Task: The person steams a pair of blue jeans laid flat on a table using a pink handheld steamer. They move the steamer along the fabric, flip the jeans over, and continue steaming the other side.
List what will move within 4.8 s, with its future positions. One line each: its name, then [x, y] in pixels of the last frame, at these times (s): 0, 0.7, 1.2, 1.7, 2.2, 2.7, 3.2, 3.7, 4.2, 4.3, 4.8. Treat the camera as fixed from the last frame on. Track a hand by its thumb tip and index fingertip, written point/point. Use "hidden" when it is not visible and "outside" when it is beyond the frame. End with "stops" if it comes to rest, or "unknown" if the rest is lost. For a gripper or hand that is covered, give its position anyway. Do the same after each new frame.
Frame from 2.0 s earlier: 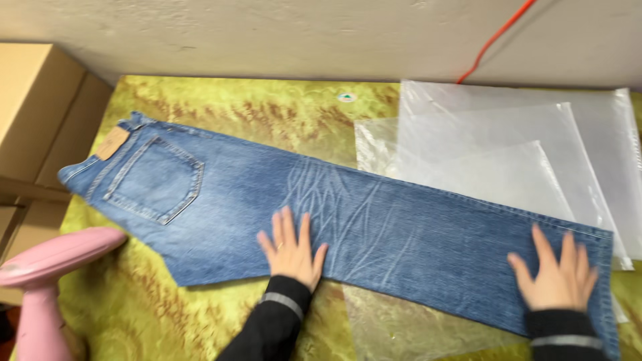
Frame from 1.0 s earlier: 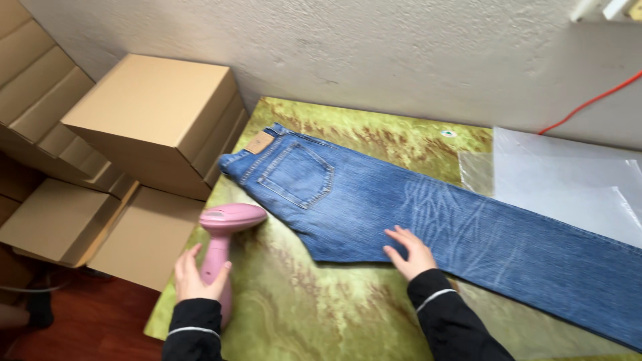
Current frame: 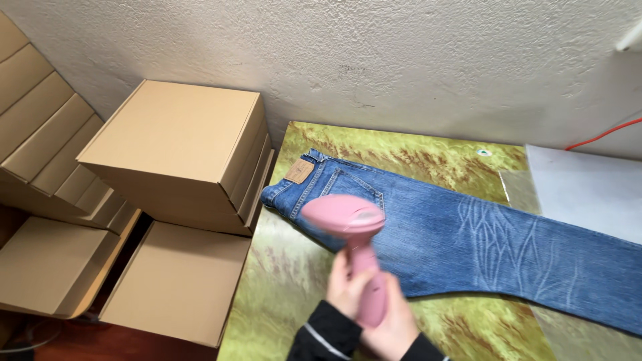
pink handheld steamer: [361, 256] [338, 162] [353, 168] [394, 177] [442, 199] [562, 231] outside outside outside outside outside
left hand: [370, 270]/[353, 246] [327, 231]/[326, 214] [326, 231]/[325, 213] [325, 231]/[324, 215] [322, 231]/[322, 214] [342, 240]/[330, 220] [457, 268]/[447, 240] [448, 268]/[432, 243] [466, 272]/[451, 250] [539, 273]/[515, 259] outside
right hand: [344, 322]/[367, 283] [339, 191]/[350, 166] [361, 196]/[364, 172] [398, 206]/[398, 176] [455, 225]/[443, 195] [581, 262]/[556, 226] outside/[637, 251] outside outside outside outside

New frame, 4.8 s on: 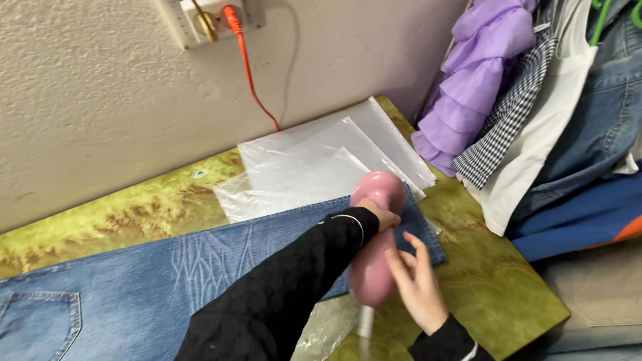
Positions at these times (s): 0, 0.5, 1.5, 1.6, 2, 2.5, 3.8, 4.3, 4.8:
pink handheld steamer: [375, 231] [403, 198] [228, 236] [216, 241] [148, 255] [48, 276] outside outside outside
left hand: [397, 225]/[375, 222] [389, 213]/[387, 204] [215, 261]/[220, 242] [203, 267]/[212, 241] [133, 284]/[145, 258] [24, 308]/[43, 281] outside outside outside
right hand: [390, 256]/[400, 237] [399, 273]/[407, 249] [389, 262]/[396, 239] [334, 261]/[341, 238] [257, 293]/[263, 264] [262, 293]/[269, 265] [266, 294]/[271, 265] outside/[7, 342] outside

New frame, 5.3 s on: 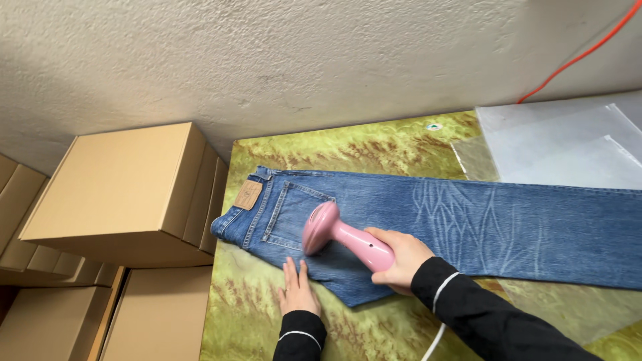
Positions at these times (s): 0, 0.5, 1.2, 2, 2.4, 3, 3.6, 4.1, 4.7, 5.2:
pink handheld steamer: [352, 239] [447, 241] outside outside outside outside outside [597, 245] [472, 235] [383, 224]
left hand: [304, 295]/[300, 265] [347, 286]/[334, 258] [409, 292]/[397, 263] [558, 282]/[525, 262] outside outside outside [582, 264]/[567, 248] [461, 257]/[455, 240] [372, 245]/[371, 228]
right hand: [373, 280]/[360, 234] [482, 279]/[451, 233] outside outside outside outside outside [606, 311]/[618, 283] [492, 285]/[498, 260] [495, 283]/[503, 258]

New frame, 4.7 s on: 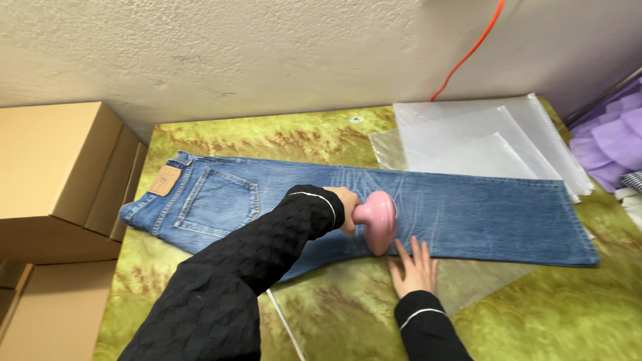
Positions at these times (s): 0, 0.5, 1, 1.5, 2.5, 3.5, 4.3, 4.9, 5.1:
pink handheld steamer: [361, 215] [286, 206] [179, 203] [96, 210] [221, 229] [305, 266] [415, 272] [308, 243] [291, 248]
left hand: [349, 235]/[348, 220] [269, 226]/[273, 211] [164, 225]/[170, 207] [84, 232]/[86, 223] [204, 242]/[211, 236] [202, 279]/[208, 242] [340, 274]/[341, 282] [317, 268]/[311, 241] [285, 271]/[288, 247]
right hand: [387, 263]/[393, 240] [389, 261]/[397, 238] [393, 262]/[399, 241] [392, 262]/[399, 241] [213, 272]/[216, 212] [312, 304]/[290, 247] [424, 319]/[413, 252] [360, 272]/[364, 251] [349, 282]/[348, 256]

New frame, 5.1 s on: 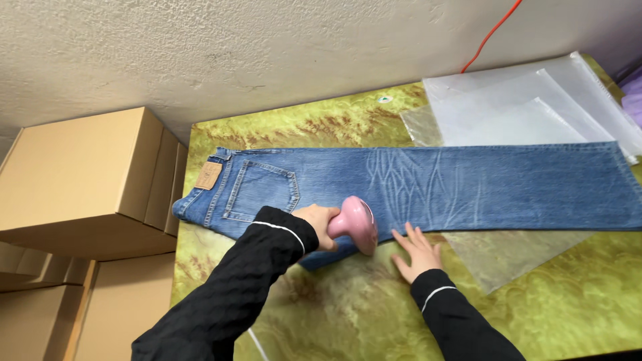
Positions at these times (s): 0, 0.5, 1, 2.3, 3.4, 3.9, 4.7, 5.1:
pink handheld steamer: [335, 228] [241, 233] [206, 266] hidden hidden [218, 276] stops
blue jeans: [389, 191] [389, 191] [389, 191] [389, 191] [386, 200] [388, 188] [397, 215] [390, 214]
left hand: [333, 249]/[333, 226] [230, 255]/[237, 232] [203, 274]/[188, 254] [259, 167]/[266, 156] [249, 158]/[246, 156] [244, 157]/[239, 146] [227, 244]/[224, 245] [177, 294]/[131, 282]
right hand: [392, 258]/[389, 233] [393, 256]/[391, 232] [395, 252]/[394, 227] [500, 174]/[501, 166] [507, 167]/[513, 156] [537, 164]/[544, 147] [561, 285]/[569, 258] [415, 247]/[412, 232]

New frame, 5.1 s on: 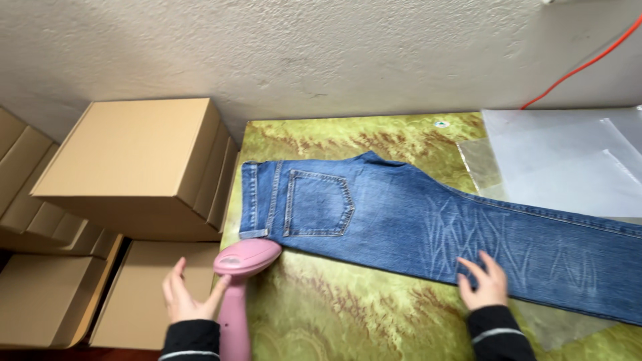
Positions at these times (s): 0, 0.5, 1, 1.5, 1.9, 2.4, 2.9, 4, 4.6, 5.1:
pink handheld steamer: [234, 298] [248, 298] [317, 232] [315, 165] [302, 164] [380, 165] [483, 175] [392, 192] [395, 176] [323, 161]
left hand: [225, 282]/[182, 263] [250, 302]/[246, 303] [306, 232]/[303, 233] [283, 218]/[274, 201] [277, 218]/[274, 203] [276, 219]/[273, 204] [276, 218]/[274, 204] [416, 188]/[403, 174] [397, 183]/[401, 170] [326, 166]/[330, 154]
right hand: [459, 276]/[458, 259] [376, 271]/[374, 258] [302, 271]/[305, 234] [300, 180]/[299, 158] [296, 170]/[285, 151] [373, 172]/[363, 158] [480, 186]/[472, 167] [450, 205]/[475, 196] [443, 234]/[467, 223] [443, 236]/[466, 226]

